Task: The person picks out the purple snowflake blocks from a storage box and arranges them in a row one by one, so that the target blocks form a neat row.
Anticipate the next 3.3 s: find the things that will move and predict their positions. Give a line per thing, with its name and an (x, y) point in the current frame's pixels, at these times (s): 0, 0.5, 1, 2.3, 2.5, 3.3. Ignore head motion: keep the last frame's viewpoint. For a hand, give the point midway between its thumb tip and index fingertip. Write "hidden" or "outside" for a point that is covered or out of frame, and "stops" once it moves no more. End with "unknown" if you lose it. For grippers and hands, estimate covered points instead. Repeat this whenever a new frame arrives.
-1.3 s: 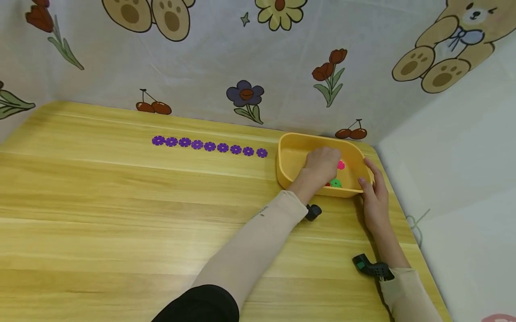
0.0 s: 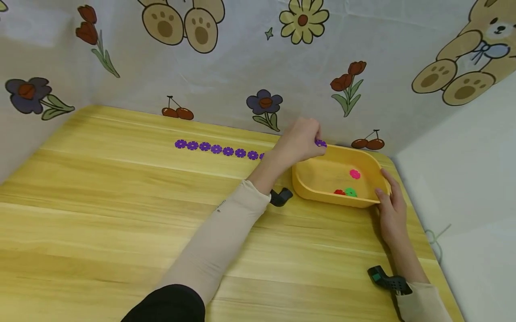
purple snowflake block: (320, 143) (279, 130) (235, 126) (174, 128) (169, 130) (167, 139)
left hand: (323, 146) (283, 132) (238, 127) (177, 130) (172, 132) (169, 140)

